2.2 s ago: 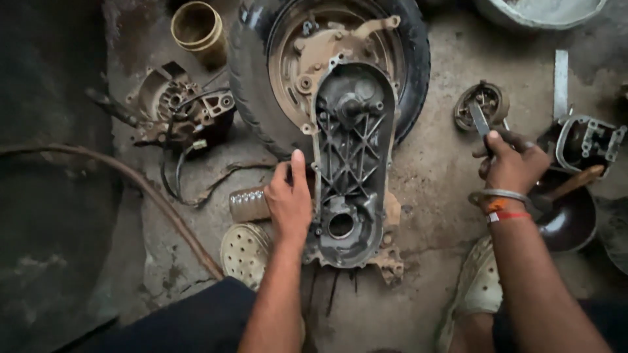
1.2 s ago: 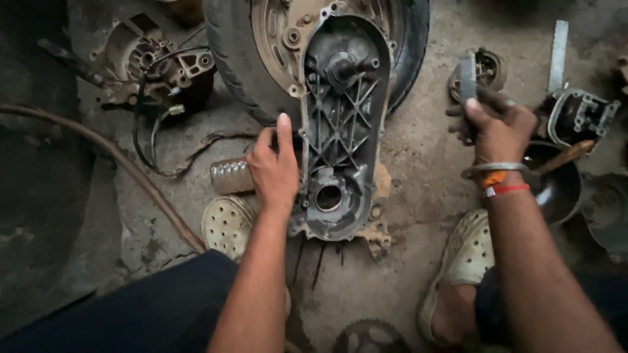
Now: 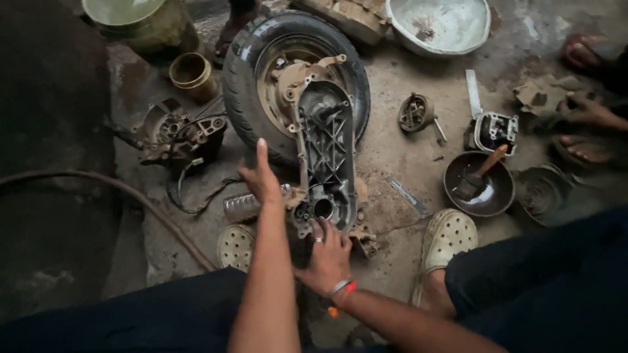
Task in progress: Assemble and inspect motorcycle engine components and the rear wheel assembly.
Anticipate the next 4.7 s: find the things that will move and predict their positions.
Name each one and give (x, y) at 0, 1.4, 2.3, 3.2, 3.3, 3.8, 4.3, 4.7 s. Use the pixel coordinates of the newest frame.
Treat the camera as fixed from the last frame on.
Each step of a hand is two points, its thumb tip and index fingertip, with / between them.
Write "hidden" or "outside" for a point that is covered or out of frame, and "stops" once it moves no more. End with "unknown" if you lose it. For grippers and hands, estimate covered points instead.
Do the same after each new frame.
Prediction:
flat metal scraper blade with dark handle: (408, 196) (397, 196) (348, 138) (317, 136) (314, 133) (311, 133) (303, 119) (299, 122)
left hand: (261, 143)/(246, 156) (287, 157)/(253, 162) stops
right hand: (291, 265)/(317, 217) (406, 210)/(416, 206) (360, 156)/(352, 142) (326, 155)/(320, 137) (323, 152)/(317, 136) (311, 152)/(313, 137) (302, 133)/(306, 122) (297, 122)/(304, 125)

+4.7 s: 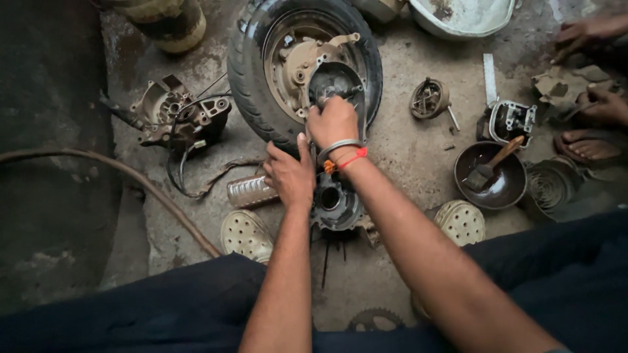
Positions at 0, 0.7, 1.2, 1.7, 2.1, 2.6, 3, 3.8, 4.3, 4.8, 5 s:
flat metal scraper blade with dark handle: (319, 103) hidden hidden hidden hidden (423, 148) (456, 170) stops
rear wheel with attached engine casing: (314, 101) (314, 101) (314, 101) (314, 101) (314, 101) (314, 101) (314, 101) (330, 100) (340, 93) (361, 86) (379, 90)
left hand: (304, 137)/(270, 142) (304, 137)/(272, 143) (304, 138)/(272, 144) (303, 137)/(274, 145) (304, 137)/(274, 145) (302, 133)/(269, 144) (273, 113)/(247, 129) (327, 143)/(306, 149) (330, 141)/(304, 146) (347, 152)/(328, 148) (366, 157)/(352, 151)
right hand: (315, 104)/(322, 106) (317, 103)/(324, 103) (317, 105)/(325, 97) (319, 110)/(330, 104) (318, 112)/(324, 106) (407, 156)/(420, 145) (349, 172)/(394, 156) (354, 152)/(360, 166) (359, 148)/(365, 171) (368, 159)/(368, 182) (375, 163)/(364, 180)

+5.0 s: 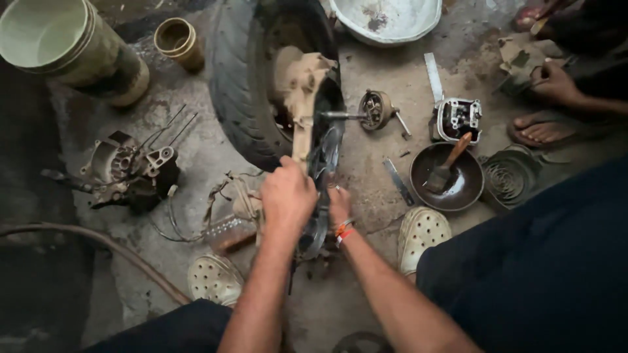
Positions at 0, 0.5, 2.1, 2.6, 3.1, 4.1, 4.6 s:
rear wheel with attached engine casing: (289, 113) (299, 105) (314, 108) hidden hidden (299, 126) (296, 128)
ribbed clear plastic bottle with blue cap: (231, 234) (231, 234) (231, 234) (231, 234) (231, 234) (221, 216) (128, 229)
left hand: (304, 176)/(289, 172) (305, 174)/(296, 172) (332, 168)/(318, 136) (292, 116)/(280, 128) (238, 221)/(223, 183) (246, 210)/(235, 190) (127, 220)/(79, 211)
right hand: (329, 177)/(323, 195) (324, 174)/(319, 175) unknown

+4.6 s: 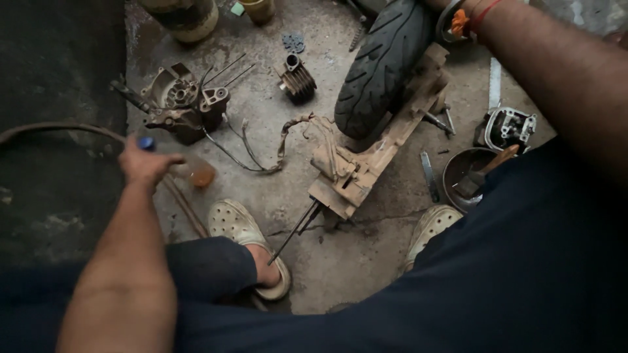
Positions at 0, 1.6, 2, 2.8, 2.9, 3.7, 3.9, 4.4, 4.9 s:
rear wheel with attached engine casing: (385, 110) (387, 107) (378, 108) (327, 120) (319, 117) (357, 113) (365, 110) (361, 109) (354, 103)
ribbed clear plastic bottle with blue cap: (182, 165) (156, 166) stops
left hand: (182, 157)/(142, 137) (321, 216)/(307, 225) (322, 229)/(316, 234) (317, 243)/(316, 248) (317, 244)/(317, 249) (349, 234)/(336, 241) (339, 235)/(327, 236) (308, 221)/(284, 221) (287, 206)/(262, 198)

